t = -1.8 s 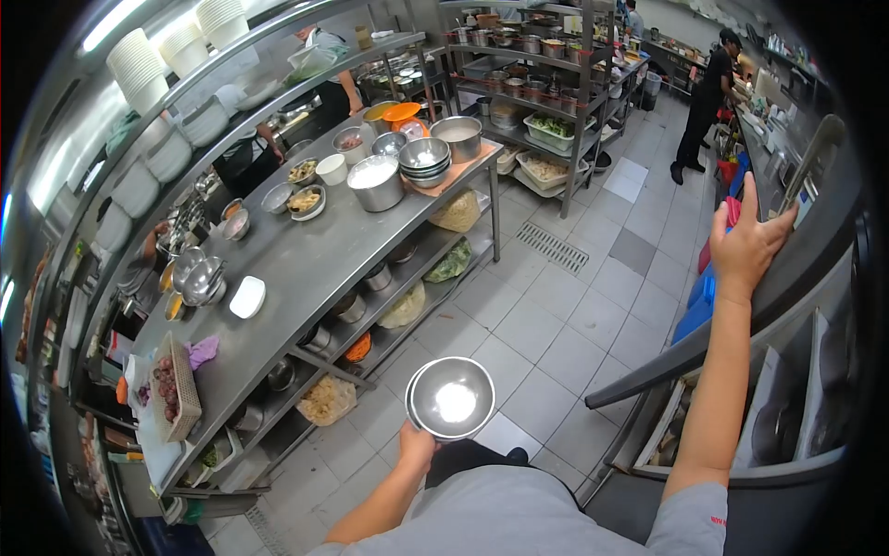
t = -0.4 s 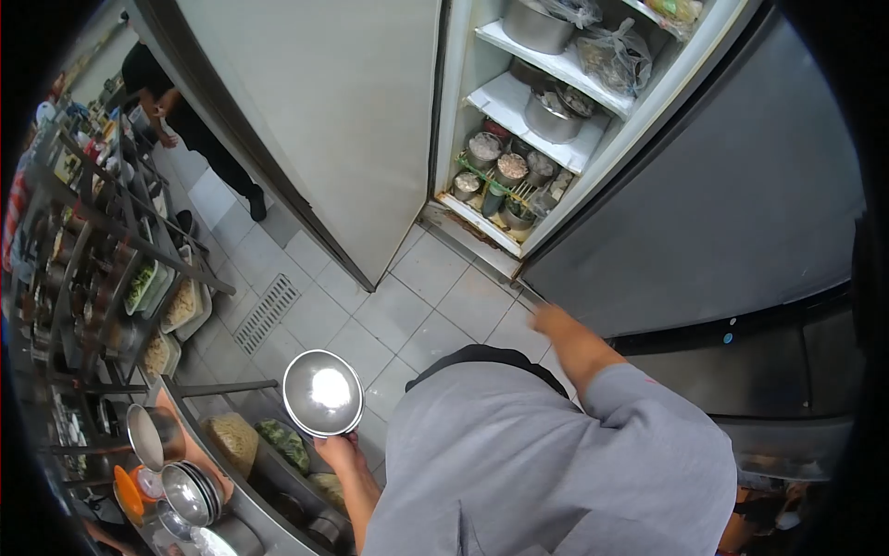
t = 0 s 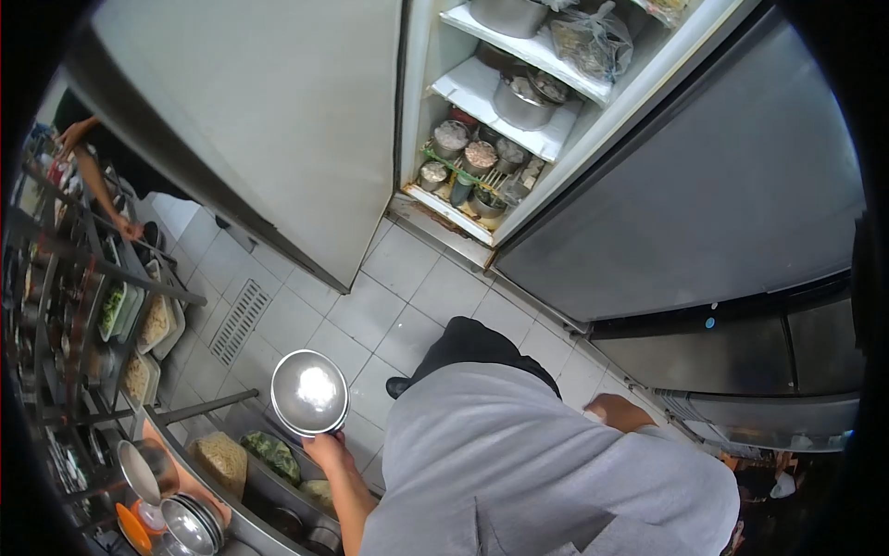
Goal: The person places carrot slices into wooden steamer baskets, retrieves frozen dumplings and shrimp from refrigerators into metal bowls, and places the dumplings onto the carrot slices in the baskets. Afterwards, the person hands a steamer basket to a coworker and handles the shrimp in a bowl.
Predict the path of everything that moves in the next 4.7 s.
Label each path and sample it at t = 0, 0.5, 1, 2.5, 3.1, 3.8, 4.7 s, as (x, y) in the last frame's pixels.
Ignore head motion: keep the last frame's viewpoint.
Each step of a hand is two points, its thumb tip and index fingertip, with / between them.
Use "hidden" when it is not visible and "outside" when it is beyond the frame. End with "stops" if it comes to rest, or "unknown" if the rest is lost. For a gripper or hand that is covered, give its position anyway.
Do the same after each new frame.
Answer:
steel mixing bowl: (308, 392) (351, 308) (363, 287) (353, 274) (353, 267) (329, 264) (301, 286)
steel bowl with dumplings: (310, 398) (354, 313) (367, 291) (353, 278) (352, 273) (324, 270) (300, 292)
left hand: (320, 418)/(315, 410) (359, 336)/(350, 327) (378, 309)/(370, 306) (357, 297)/(350, 292) (354, 292)/(348, 288) (322, 293)/(317, 285) (302, 310)/(297, 305)
right hand: (586, 407)/(595, 409) (529, 207)/(531, 198) (520, 186)/(521, 179) (506, 252)/(508, 244) (502, 246)/(501, 238) (551, 309)/(557, 301) (525, 297)/(531, 290)

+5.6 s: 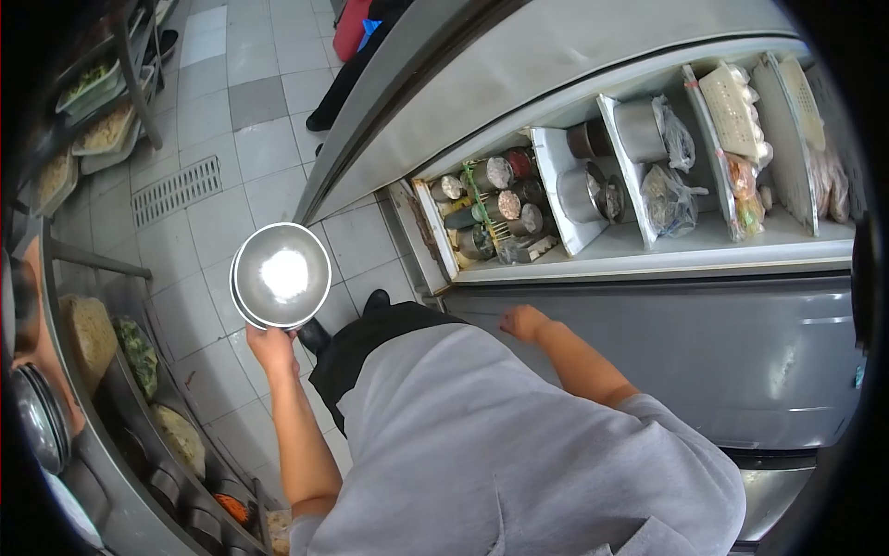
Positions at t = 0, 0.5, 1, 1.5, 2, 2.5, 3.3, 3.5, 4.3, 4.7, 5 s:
steel mixing bowl: (282, 275) (238, 285) (238, 285) (251, 282) (276, 283) (301, 291) (357, 284) (364, 282) (374, 261) (427, 231) (437, 214)
steel bowl with dumplings: (275, 281) (235, 292) (234, 292) (245, 289) (270, 290) (289, 292) (350, 288) (357, 284) (368, 263) hidden hidden
refrigerator door: (493, 76) (493, 76) (493, 76) (493, 76) (493, 76) (493, 76) outside outside outside stops
left hand: (270, 306)/(268, 300) (235, 320)/(229, 313) (233, 318)/(229, 313) (242, 311)/(240, 307) (263, 312)/(260, 308) (280, 320)/(274, 315) (347, 300)/(337, 289) (350, 302)/(346, 293) (361, 285)/(355, 274) (415, 263)/(415, 247) (420, 237)/(423, 224)
right hand: (497, 325)/(500, 314) (466, 304)/(464, 289) (486, 318)/(487, 305) (474, 317)/(474, 303) (491, 338)/(491, 325) (401, 255)/(390, 224) (443, 70)/(454, 22) (423, 111)/(420, 71) (650, 172)/(664, 162) (662, 195)/(668, 200) (653, 176)/(664, 175)

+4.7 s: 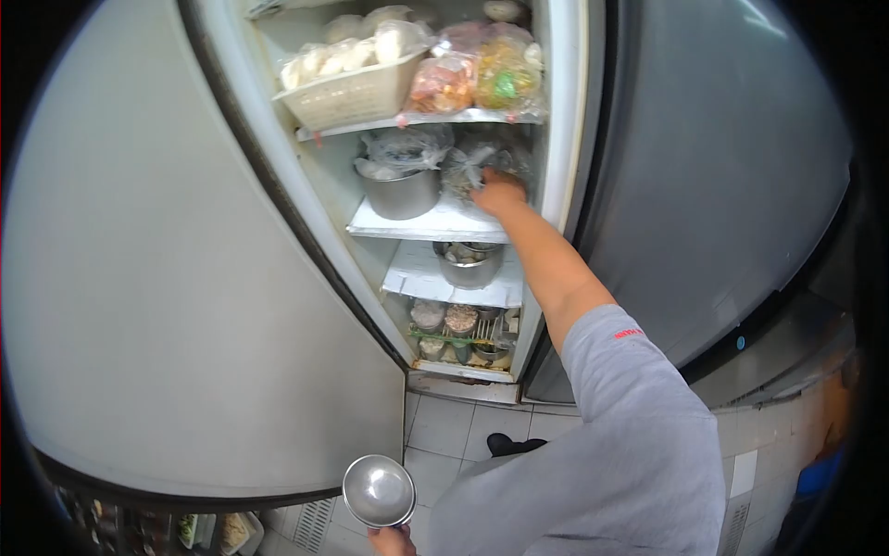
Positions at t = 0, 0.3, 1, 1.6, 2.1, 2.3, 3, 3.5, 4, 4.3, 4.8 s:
steel mixing bowl: (378, 491) (378, 468) (386, 473) (375, 484) (404, 508) (421, 510) (441, 462) (442, 446) (430, 433) stops
steel bowl with dumplings: hidden hidden hidden hidden (400, 511) (418, 513) (436, 464) (437, 448) (427, 436) stops
steel pot with plastic covering: (401, 181) (401, 181) (413, 150) stops
left hand: (389, 513)/(382, 504) (382, 492)/(378, 482) (393, 493)/(386, 489) (370, 505)/(370, 497) (399, 529)/(395, 520) (417, 533)/(413, 524) (435, 478)/(429, 473) (437, 459)/(433, 457) (427, 447)/(424, 444) stops
right hand: (474, 191)/(487, 174) (436, 214)/(440, 194) (405, 185)/(414, 170) (538, 426)/(539, 402) (618, 527)/(628, 517) (593, 493)/(599, 478) (529, 452)/(528, 440) (489, 426)/(486, 417) (467, 397)/(471, 381) (452, 344)/(469, 332) (463, 373)/(471, 357)

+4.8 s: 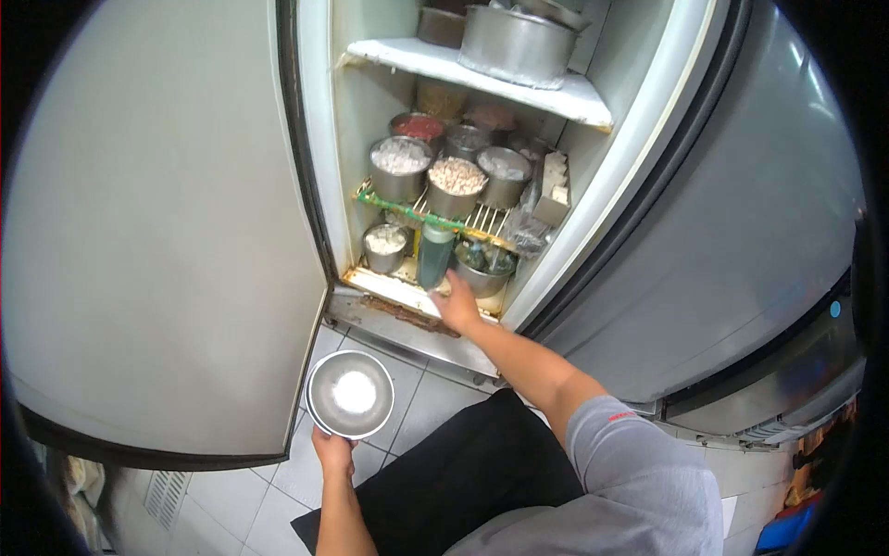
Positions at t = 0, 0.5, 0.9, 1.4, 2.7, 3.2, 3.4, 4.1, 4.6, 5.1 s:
steel mixing bowl: (350, 393) (354, 489) outside hidden hidden hidden hidden hidden hidden hidden
steel bowl with dumplings: (347, 398) (347, 493) hidden hidden hidden hidden hidden hidden hidden hidden
refrigerator door: (167, 250) (167, 250) (167, 250) hidden outside hidden hidden hidden hidden hidden
left hand: (342, 419)/(338, 408) (348, 517)/(334, 502) unknown
right hand: (431, 289)/(451, 267) (482, 347)/(482, 311) unknown

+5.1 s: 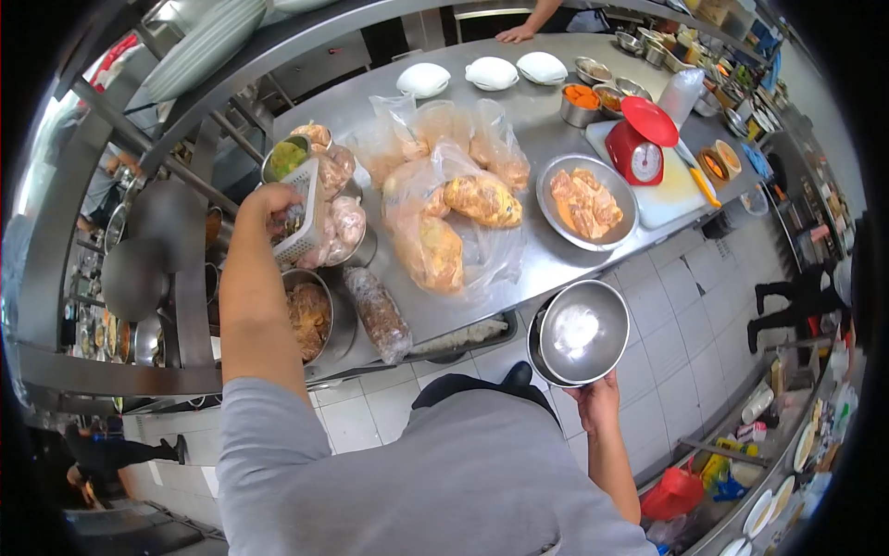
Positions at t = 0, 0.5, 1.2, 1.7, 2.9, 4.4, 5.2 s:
steel mixing bowl: (583, 331) (594, 291) (567, 269) (543, 269) (549, 281) hidden (745, 159)
steel bowl with dumplings: (567, 342) (574, 293) (530, 269) (501, 268) (554, 276) (786, 238) (776, 189)
handful of raw shrimp: hidden (280, 191) (294, 214) (297, 213) (465, 173) hidden (748, 160)
white dumpling: hidden hidden hidden hidden hidden (780, 230) (766, 183)
white dumpling: hidden hidden hidden hidden hidden (791, 240) (778, 188)
white dumpling: hidden hidden hidden hidden hidden (778, 229) (769, 187)
white dumpling: hidden hidden hidden hidden hidden (782, 238) (772, 191)
left hand: (302, 196)/(296, 187) (274, 181)/(273, 164) (297, 186)/(291, 175) (295, 187)/(291, 171) (493, 175)/(507, 126) (771, 227)/(771, 213) (756, 163)/(748, 162)
right hand: (589, 361)/(594, 344) (595, 315)/(598, 297) (555, 290)/(558, 273) (527, 289)/(530, 275) (580, 298)/(587, 285) (793, 260)/(792, 254) (785, 202)/(780, 196)

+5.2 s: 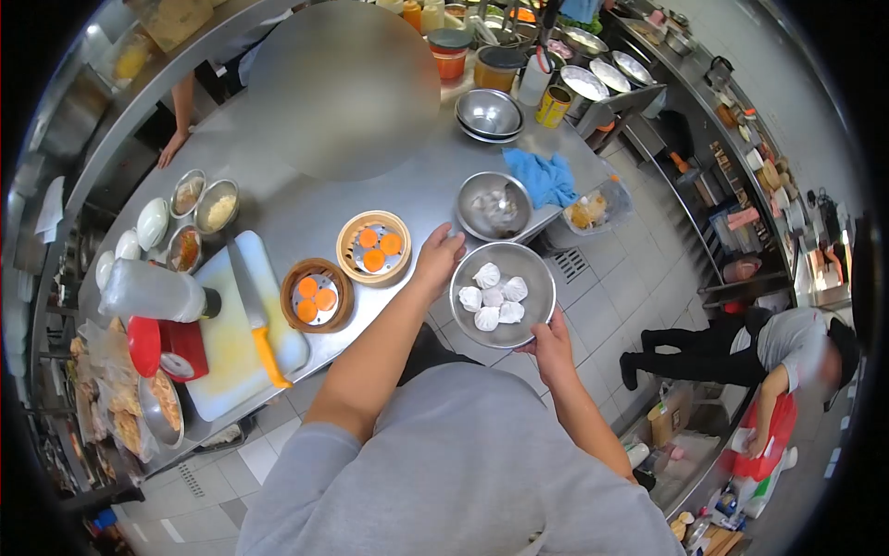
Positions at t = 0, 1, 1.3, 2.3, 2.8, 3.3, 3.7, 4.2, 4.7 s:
steel bowl with dumplings: (501, 295) (448, 209) stops
white dumpling: (486, 275) (452, 237) (441, 225) (366, 230) stops
white dumpling: (514, 289) (465, 220) (456, 215) (383, 235) (389, 229) stops
white dumpling: (471, 299) hidden hidden (435, 206) (425, 212) (413, 219) (366, 260) (373, 256) (374, 248)
white dumpling: (493, 297) hidden hidden hidden hidden (426, 219) (433, 220) (453, 224) (453, 224)
left hand: (459, 233)/(453, 225) (441, 217)/(438, 212) (430, 217)/(427, 201) (363, 236)/(370, 211) (450, 218)/(446, 189) (422, 218)/(409, 209) (376, 260)/(357, 256) (367, 259)/(357, 251) (389, 247)/(371, 239)
right hand: (534, 322)/(536, 294) (471, 214)/(466, 217) (465, 212)/(457, 208) (395, 247)/(386, 228) (465, 218)/(463, 212) (430, 228)/(412, 198) (435, 229)/(424, 210) (460, 223)/(455, 209) (473, 204)/(467, 196)

